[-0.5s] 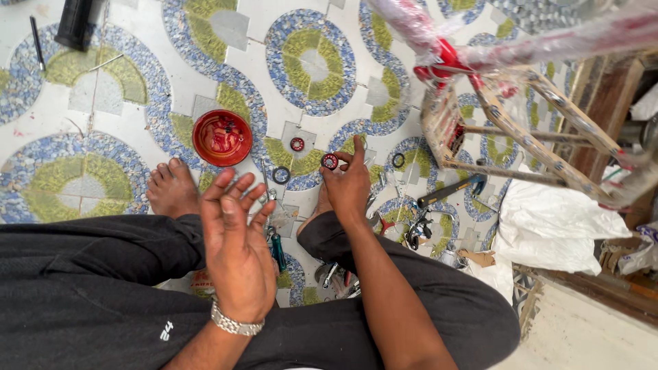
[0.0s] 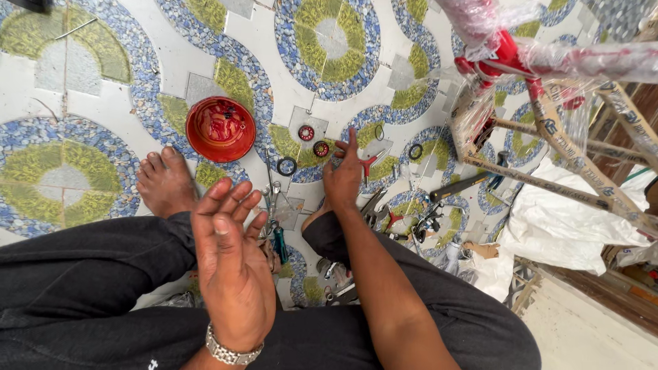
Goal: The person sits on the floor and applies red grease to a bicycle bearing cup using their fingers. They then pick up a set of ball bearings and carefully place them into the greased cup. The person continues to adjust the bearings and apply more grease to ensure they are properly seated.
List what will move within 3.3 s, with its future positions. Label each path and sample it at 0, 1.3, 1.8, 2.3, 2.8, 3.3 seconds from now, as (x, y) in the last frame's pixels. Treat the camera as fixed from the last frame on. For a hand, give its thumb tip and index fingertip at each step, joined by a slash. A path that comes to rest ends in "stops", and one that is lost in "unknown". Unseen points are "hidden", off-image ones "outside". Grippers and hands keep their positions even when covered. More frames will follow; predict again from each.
red grease bowl: (220, 129) (225, 123) (239, 119) (362, 203) (495, 230) (446, 225)
left hand: (216, 218)/(229, 185) (207, 98)/(147, 63) (245, 104)/(210, 52) (392, 170)/(448, 112) unknown
right hand: (330, 159)/(354, 123) (282, 138)/(246, 116) (269, 196)/(260, 155) (370, 240)/(353, 218) (350, 268)/(352, 253) (366, 305)/(391, 178)

